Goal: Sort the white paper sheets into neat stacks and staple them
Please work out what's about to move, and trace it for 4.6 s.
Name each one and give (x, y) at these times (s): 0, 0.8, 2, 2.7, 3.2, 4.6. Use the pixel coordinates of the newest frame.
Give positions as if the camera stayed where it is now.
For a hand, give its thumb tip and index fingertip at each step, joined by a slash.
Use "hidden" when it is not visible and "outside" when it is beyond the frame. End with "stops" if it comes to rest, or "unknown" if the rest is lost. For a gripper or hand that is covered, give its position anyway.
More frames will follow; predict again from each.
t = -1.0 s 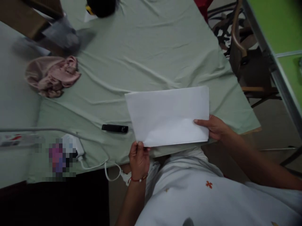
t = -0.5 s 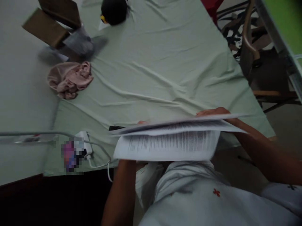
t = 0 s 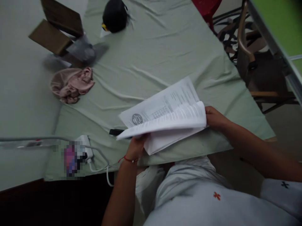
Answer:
stack of white paper sheets: (165, 121) (167, 112) (167, 119) (167, 119) (167, 119) (160, 116)
left hand: (150, 130)/(148, 131) (154, 135)/(153, 144) (161, 142)/(156, 145) (161, 143)/(157, 147) (159, 150)/(156, 143) (145, 138)/(140, 130)
right hand: (192, 117)/(193, 119) (195, 113)/(195, 115) (171, 142)/(170, 134) (168, 146)/(168, 139) (169, 142)/(161, 134) (182, 113)/(186, 111)

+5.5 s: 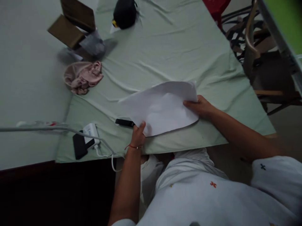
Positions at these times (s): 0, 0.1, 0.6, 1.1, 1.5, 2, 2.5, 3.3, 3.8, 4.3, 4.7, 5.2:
stack of white paper sheets: (164, 109) (165, 109) (166, 110) (166, 109) (167, 110) (169, 103) (166, 106) (172, 103) (169, 106) (176, 99) (175, 97) (176, 102)
right hand: (183, 103)/(189, 108) (183, 103)/(188, 109) (185, 102)/(186, 109) (185, 100)/(186, 107) (183, 102)/(187, 107) (185, 102)/(189, 107) (183, 109)/(190, 113) (186, 105)/(190, 107) (183, 112)/(192, 114) (188, 106)/(191, 108) (187, 104)/(191, 107) (186, 106)/(190, 110)

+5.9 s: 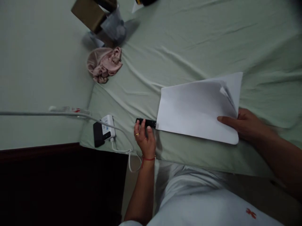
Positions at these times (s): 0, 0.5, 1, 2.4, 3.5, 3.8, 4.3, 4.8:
stack of white paper sheets: (199, 109) (198, 109) (197, 112) (206, 101) (209, 98) (208, 98) (205, 100) (209, 96)
black stapler: (146, 123) (147, 122) (149, 123) (143, 117) (148, 108) stops
left hand: (148, 127)/(144, 119) (151, 136)/(145, 121) (153, 138)/(154, 122) (150, 116)/(145, 112) (156, 132)/(158, 130) stops
right hand: (216, 118)/(222, 124) (214, 118)/(218, 123) (214, 119)/(218, 125) (228, 106)/(231, 109) (229, 104)/(233, 109) (228, 104)/(234, 110) (233, 106)/(236, 105) (232, 104)/(233, 103)

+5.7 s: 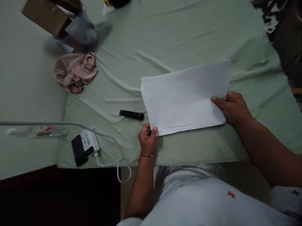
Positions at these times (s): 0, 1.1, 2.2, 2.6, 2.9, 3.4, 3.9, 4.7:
stack of white paper sheets: (186, 99) (189, 94) (188, 101) (190, 102) (191, 99) (193, 97) (188, 82) (188, 103)
left hand: (156, 126)/(155, 125) (153, 125)/(152, 128) (156, 123)/(153, 123) (156, 123)/(154, 123) (148, 119)/(151, 120) (162, 113)/(159, 111) (155, 121)/(142, 102) (164, 125)/(156, 117)
right hand: (210, 99)/(209, 97) (211, 97)/(213, 94) (217, 94)/(216, 94) (218, 95)/(219, 97) (220, 94)/(221, 93) (235, 90)/(234, 86) (226, 102)/(226, 89) (219, 112)/(218, 101)

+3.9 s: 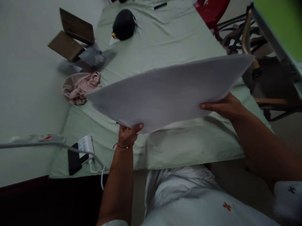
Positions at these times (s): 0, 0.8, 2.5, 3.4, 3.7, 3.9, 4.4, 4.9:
stack of white paper sheets: (170, 94) (174, 111) (156, 105) (170, 102) (169, 101) (167, 103) (170, 103) (171, 113)
left hand: (144, 125)/(136, 110) (155, 130)/(148, 124) (145, 125)/(144, 120) (144, 122)/(153, 126) (155, 124)/(156, 131) (155, 126)/(154, 137) (156, 126)/(155, 129) (144, 122)/(149, 121)
right hand: (198, 108)/(200, 99) (197, 117)/(197, 108) (190, 100)/(195, 105) (191, 106)/(195, 106) (191, 103)/(197, 105) (191, 101)/(196, 106) (192, 101)/(196, 107) (190, 107)/(195, 109)

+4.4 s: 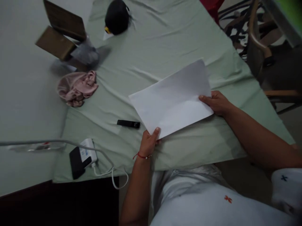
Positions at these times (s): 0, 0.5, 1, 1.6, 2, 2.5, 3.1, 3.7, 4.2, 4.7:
stack of white paper sheets: (173, 100) (174, 111) (171, 105) (165, 105) (161, 105) (160, 108) (159, 107) (178, 102) (169, 105) (174, 101)
left hand: (159, 126)/(158, 129) (147, 122)/(151, 121) (151, 133)/(152, 133) (133, 136)/(130, 136) (127, 137)/(124, 131) (129, 136)/(126, 123) (134, 137)/(133, 122) (136, 134)/(143, 128) (151, 123)/(154, 124) (154, 125)/(152, 124)
right hand: (197, 98)/(201, 103) (195, 104)/(200, 106) (190, 113)/(195, 111) (179, 114)/(184, 111) (176, 114)/(177, 111) (176, 114)/(179, 114) (174, 114)/(176, 113) (200, 105)/(204, 105) (197, 100)/(203, 106) (202, 96)/(202, 101)

